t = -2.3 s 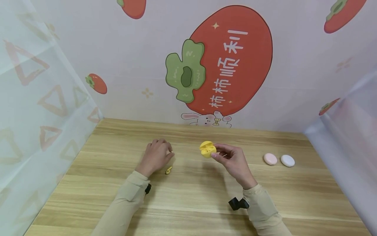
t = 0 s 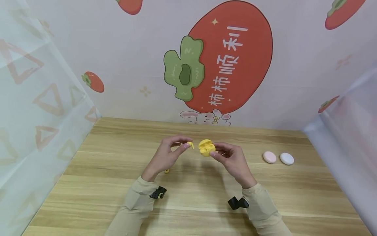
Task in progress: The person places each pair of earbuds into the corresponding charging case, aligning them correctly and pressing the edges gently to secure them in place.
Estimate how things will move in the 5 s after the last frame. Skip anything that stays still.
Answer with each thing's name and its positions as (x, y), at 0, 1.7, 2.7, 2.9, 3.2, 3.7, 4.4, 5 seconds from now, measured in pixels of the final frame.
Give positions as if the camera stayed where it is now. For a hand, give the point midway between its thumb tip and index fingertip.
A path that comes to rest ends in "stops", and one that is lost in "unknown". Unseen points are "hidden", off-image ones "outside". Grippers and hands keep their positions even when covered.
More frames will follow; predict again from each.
yellow charging case: (206, 148) (206, 148) (205, 149) (204, 149) (203, 150) (202, 152) (201, 154) (200, 155)
yellow earbud: (191, 144) (189, 144) (189, 142) (190, 142) (192, 144) (196, 147) (197, 150) (198, 152)
left hand: (191, 144) (190, 143) (190, 144) (191, 144) (193, 145) (196, 149) (198, 152) (199, 152)
right hand: (211, 150) (211, 150) (209, 151) (208, 151) (207, 152) (205, 153) (202, 155) (201, 156)

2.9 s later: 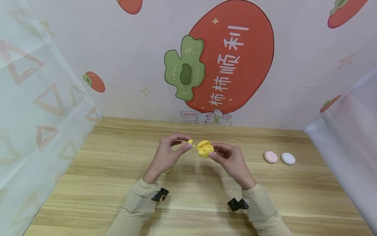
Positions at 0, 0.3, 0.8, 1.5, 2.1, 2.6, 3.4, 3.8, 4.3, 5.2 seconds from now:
yellow charging case: (205, 149) (204, 150) (202, 152) (201, 154) (201, 155) (200, 156) (200, 157) (200, 156) (203, 150) (214, 142)
yellow earbud: (191, 142) (192, 144) (196, 148) (198, 150) (198, 152) (199, 153) (199, 153) (199, 153) hidden hidden
left hand: (192, 144) (193, 145) (196, 149) (198, 152) (199, 152) (200, 151) (199, 151) (198, 151) (188, 143) (174, 145)
right hand: (209, 151) (208, 152) (205, 154) (203, 155) (202, 156) (202, 157) (202, 157) (202, 156) (208, 152) (219, 145)

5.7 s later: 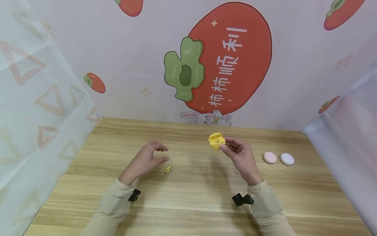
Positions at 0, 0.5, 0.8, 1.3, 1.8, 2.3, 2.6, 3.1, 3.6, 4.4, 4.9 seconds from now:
yellow earbud: (168, 170) (168, 170) (168, 168) (169, 167) (171, 165) (178, 156) (182, 153) (187, 150) (192, 150) stops
left hand: (167, 156) (167, 169) (167, 172) (168, 173) (169, 169) (176, 160) (179, 158) (185, 154) (191, 154) (192, 152) (192, 151)

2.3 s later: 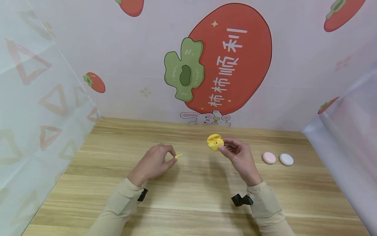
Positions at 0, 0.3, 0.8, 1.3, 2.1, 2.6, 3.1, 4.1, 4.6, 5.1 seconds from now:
yellow charging case: (215, 142) (215, 143) (215, 143) (215, 142) (214, 143) (215, 142) (215, 142) (212, 144) (210, 145) (207, 146)
yellow earbud: (178, 156) (182, 153) (187, 150) (192, 150) (191, 149) (191, 148) (191, 147) stops
left hand: (175, 160) (179, 158) (185, 154) (190, 154) (192, 152) (192, 151) (193, 150) (192, 149) (190, 146) (191, 146)
right hand: (220, 145) (220, 145) (219, 145) (220, 144) (219, 145) (220, 145) (219, 145) (217, 147) (214, 147) (211, 149)

